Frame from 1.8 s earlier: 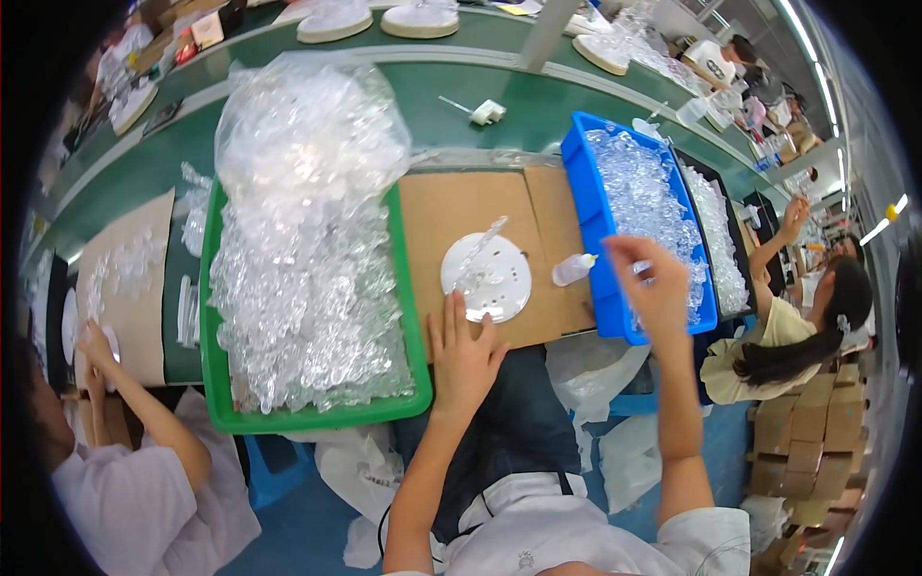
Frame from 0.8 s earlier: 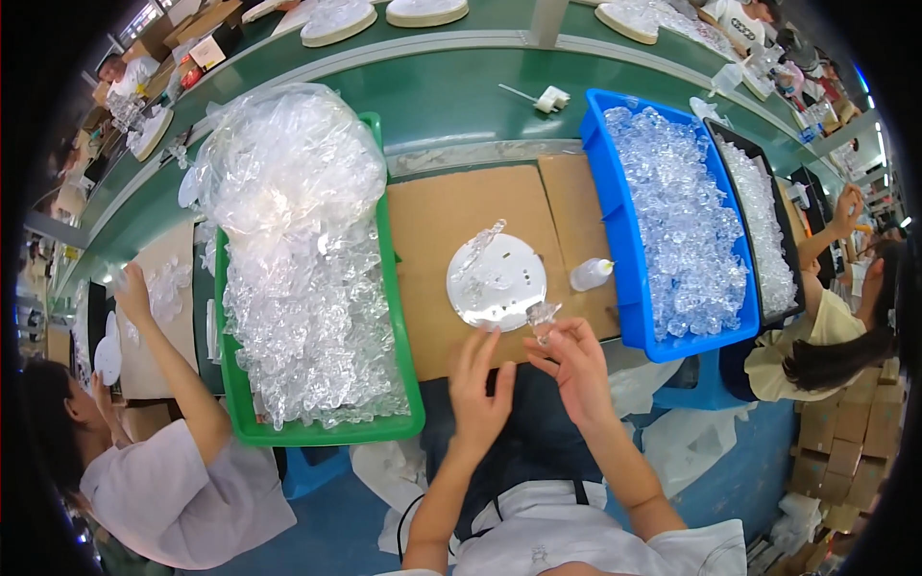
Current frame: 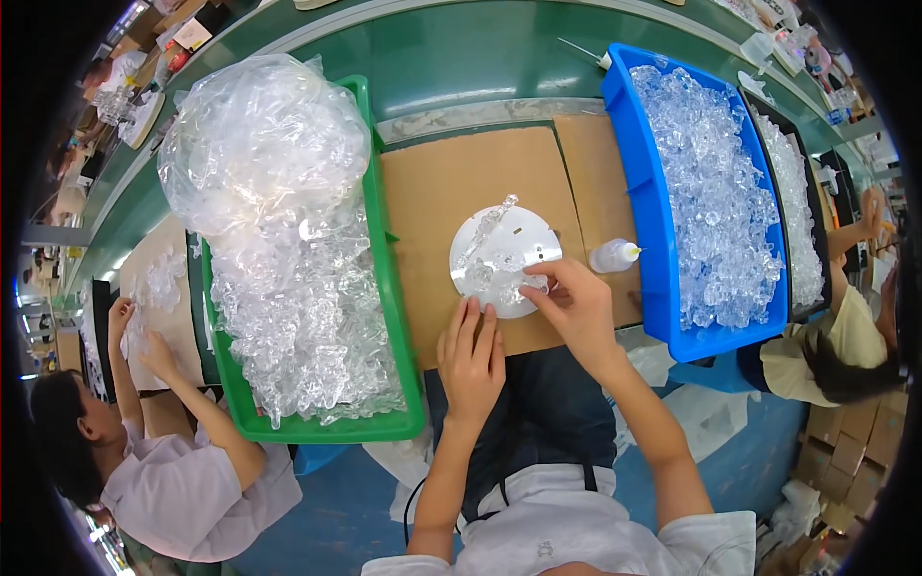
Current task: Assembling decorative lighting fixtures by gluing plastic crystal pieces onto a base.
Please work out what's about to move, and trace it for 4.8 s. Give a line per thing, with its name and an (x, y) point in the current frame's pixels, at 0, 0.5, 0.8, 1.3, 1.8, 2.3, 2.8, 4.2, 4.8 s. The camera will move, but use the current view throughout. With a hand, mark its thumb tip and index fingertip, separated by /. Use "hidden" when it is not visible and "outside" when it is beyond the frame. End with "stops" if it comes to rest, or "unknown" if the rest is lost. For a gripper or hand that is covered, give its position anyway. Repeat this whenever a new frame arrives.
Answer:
white round base with crystal cross: (504, 261) (504, 261) (504, 261) (504, 261) (520, 263) (515, 257) (515, 257) (528, 255) (546, 250)
small glue bottle with yellow nozzle: (614, 256) (614, 256) (614, 256) (614, 256) (614, 256) (591, 334) (562, 352) (578, 357) (576, 349)
clear crystal ornament: (527, 282) (547, 285) (544, 285) (544, 285) (576, 270) stops
left hand: (493, 333)/(491, 307) (519, 339)/(515, 314) (518, 340)/(514, 315) (521, 337)/(517, 311) (521, 315)/(515, 288) (516, 304)/(506, 281) (518, 307)/(508, 281) (524, 316)/(524, 278) (542, 314)/(544, 273)
right hand: (527, 292)/(532, 273) (550, 295)/(554, 284) (550, 294)/(553, 286) (550, 295)/(551, 285) (591, 307)/(630, 281) (569, 347)/(603, 318) (543, 366)/(564, 339) (560, 370)/(580, 339) (561, 362)/(577, 334)

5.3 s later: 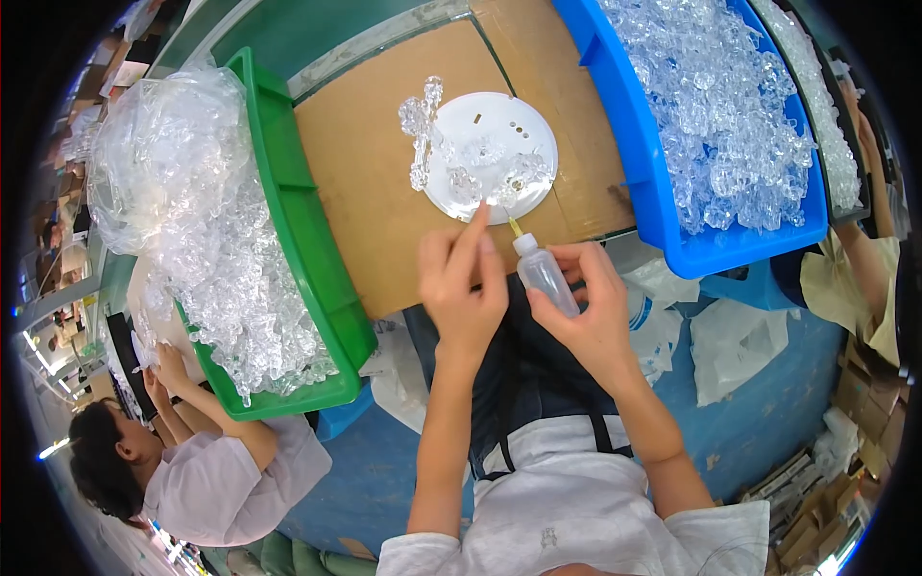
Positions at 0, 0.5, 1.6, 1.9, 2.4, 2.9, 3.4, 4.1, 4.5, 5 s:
white round base with crystal cross: (488, 157) (488, 156) (489, 158) (489, 158) (489, 158) (489, 158) (421, 56) outside stops
white round base with crystal cross: outside outside outside outside outside outside outside outside (402, 32) (371, 156)
small glue bottle with yellow nozzle: (545, 278) (526, 267) (529, 268) (530, 264) (583, 175) stops
left hand: (484, 237)/(481, 195) (468, 197)/(442, 169) (470, 198)/(442, 172) (471, 194)/(443, 169) (471, 202)/(445, 173) (426, 233)/(414, 209) (424, 245)/(418, 219) (446, 260)/(436, 232) (472, 305)/(468, 279) (243, 289)/(222, 284)
right hand: (536, 290)/(552, 252) (517, 282)/(529, 245) (521, 282)/(531, 248) (524, 280)/(532, 245) (557, 200)/(601, 163) (590, 298)/(574, 241) (393, 27)/(398, 24) unknown

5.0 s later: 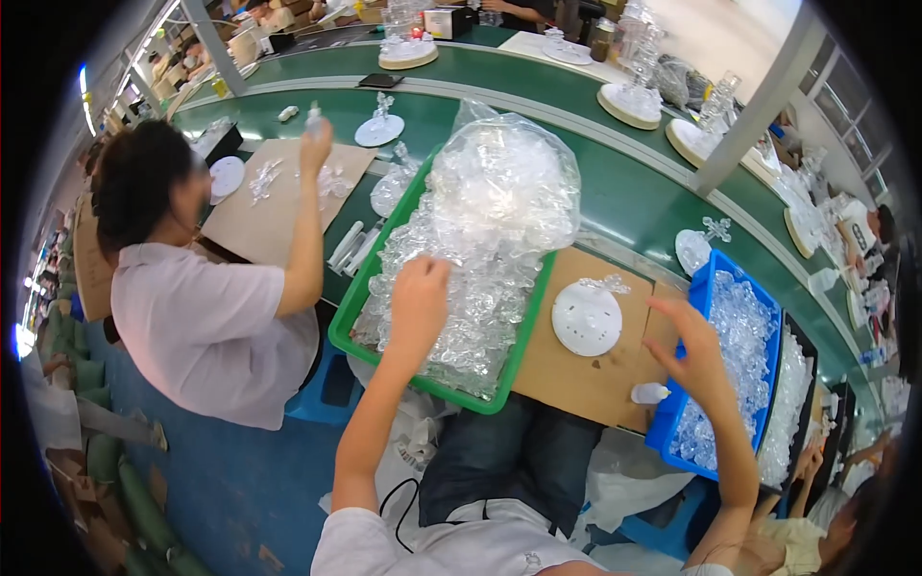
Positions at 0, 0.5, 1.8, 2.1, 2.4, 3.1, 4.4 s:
white round base with crystal cross: (586, 318) (586, 318) (584, 336) stops
clear crystal figurine: hidden (523, 291) (611, 348) (583, 342) stops
left hand: (448, 287)/(448, 272) (507, 297)/(512, 276) (578, 395)/(579, 369) (567, 400)/(577, 379) (568, 404)/(576, 382) (570, 403)/(583, 378) (583, 382)/(578, 359)
right hand: (650, 342)/(652, 301) (510, 312)/(510, 288) (627, 357)/(621, 347) (588, 355)/(601, 343) (578, 354)/(593, 342) (579, 357)/(591, 346) (590, 352)/(602, 349)

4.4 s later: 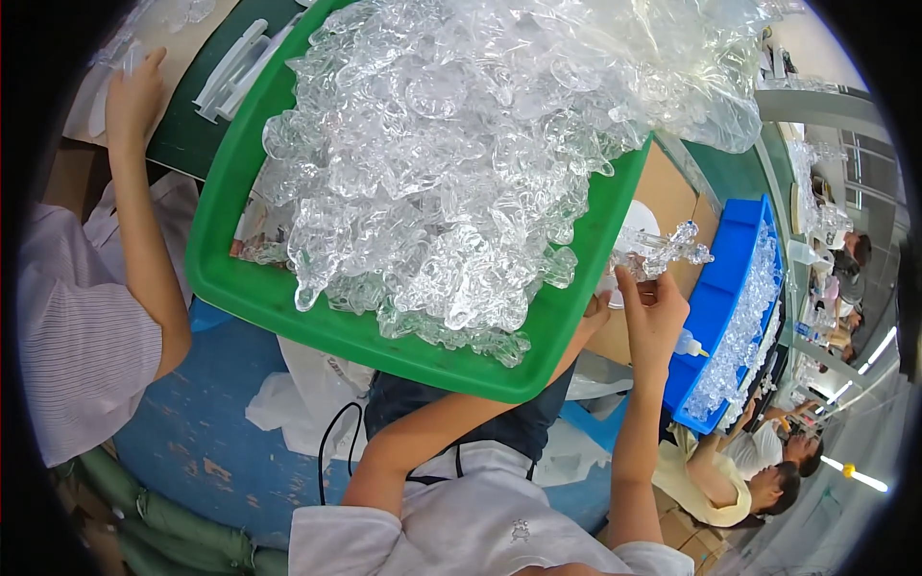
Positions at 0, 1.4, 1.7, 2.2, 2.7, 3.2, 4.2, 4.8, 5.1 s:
white round base with crystal cross: (631, 248) (631, 248) (631, 248) (631, 248) (631, 248) (631, 248) (631, 248) (615, 258) (611, 256)
white round base with crystal cross: hidden hidden (750, 158) (678, 210) stops
small glue bottle with yellow nozzle: (689, 344) (689, 344) (689, 344) (689, 344) (689, 344) (689, 344) (689, 344) (658, 325) (612, 363)
clear crystal figurine: (635, 264) (608, 269) stops
clear crystal ornament: hidden hidden hidden hidden (751, 340) (609, 281) (627, 287) stops
left hand: (600, 304)/(604, 275) (575, 321)/(584, 288) (560, 312)/(570, 282) (544, 316)/(554, 288) (542, 314)/(555, 284) (552, 319)/(567, 288) (575, 320)/(579, 291) (576, 291)/(595, 267) (579, 288)/(597, 266)
right hand: (622, 271)/(633, 267) (723, 104)/(741, 117) (728, 128)/(731, 122) (721, 305)/(734, 289) (741, 352)/(752, 336) (607, 288)/(622, 281) (636, 301)/(650, 298) (633, 320)/(666, 324) (583, 363)/(609, 349)

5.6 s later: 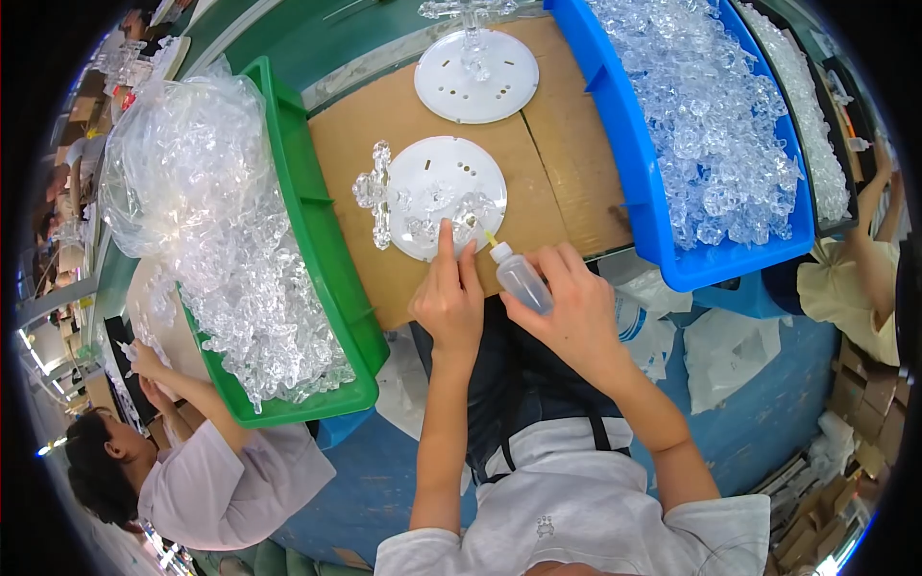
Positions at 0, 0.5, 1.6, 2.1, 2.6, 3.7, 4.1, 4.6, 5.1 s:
white round base with crystal cross: (445, 197) (445, 197) (463, 194) (486, 185) stops
small glue bottle with yellow nozzle: (521, 281) (521, 280) (546, 286) (556, 292) (551, 293) (542, 296) (540, 296) (541, 298) (586, 249)
clear crystal figurine: (421, 228) (421, 228) (421, 228) (421, 228) (421, 228) (473, 227) stops
left hand: (466, 244)/(444, 218) (466, 244)/(444, 218) (486, 253)/(466, 212) (475, 281)/(477, 254) (473, 283)/(470, 255) (481, 236)/(455, 209) stops
right hand: (515, 295)/(533, 268) (515, 293)/(533, 268) (532, 302)/(555, 261) (543, 304)/(567, 271) (537, 300)/(562, 274) (530, 309)/(546, 274) (529, 306)/(544, 273) (529, 307)/(543, 276) (568, 265)/(596, 218)

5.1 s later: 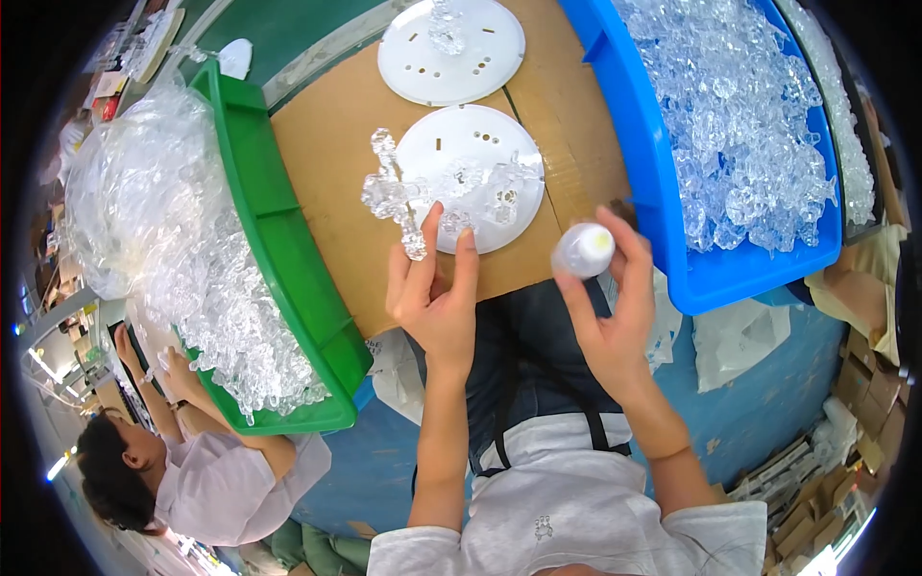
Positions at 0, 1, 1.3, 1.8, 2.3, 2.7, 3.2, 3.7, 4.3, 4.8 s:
white round base with crystal cross: (468, 177) (460, 199) (354, 24) outside outside outside outside outside outside hidden
white round base with crystal cross: (233, 59) (233, 59) (233, 59) (233, 59) (329, 114) (307, 296) (376, 216) (443, 228) (429, 225) (429, 225)
small glue bottle with yellow nozzle: (583, 251) (583, 200) (583, 185) stops
clear crystal figurine: hidden hidden hidden hidden hidden (246, 315) (478, 227) (462, 235) stops
left hand: (465, 238)/(433, 208) (447, 258)/(421, 239) (408, 266)/(385, 247) (424, 267)/(399, 246) (282, 376)/(267, 371) (265, 315)/(241, 310) (419, 258)/(392, 230) (466, 295)/(442, 257) (483, 303)/(470, 269) (487, 303)/(480, 275)
right hand: (561, 270)/(595, 217) (446, 196)/(400, 194) outside outside (300, 18)/(257, 17) (320, 203)/(218, 162) (494, 221)/(464, 200) (465, 233)/(463, 216) (455, 257)/(464, 228) (454, 256)/(469, 234)

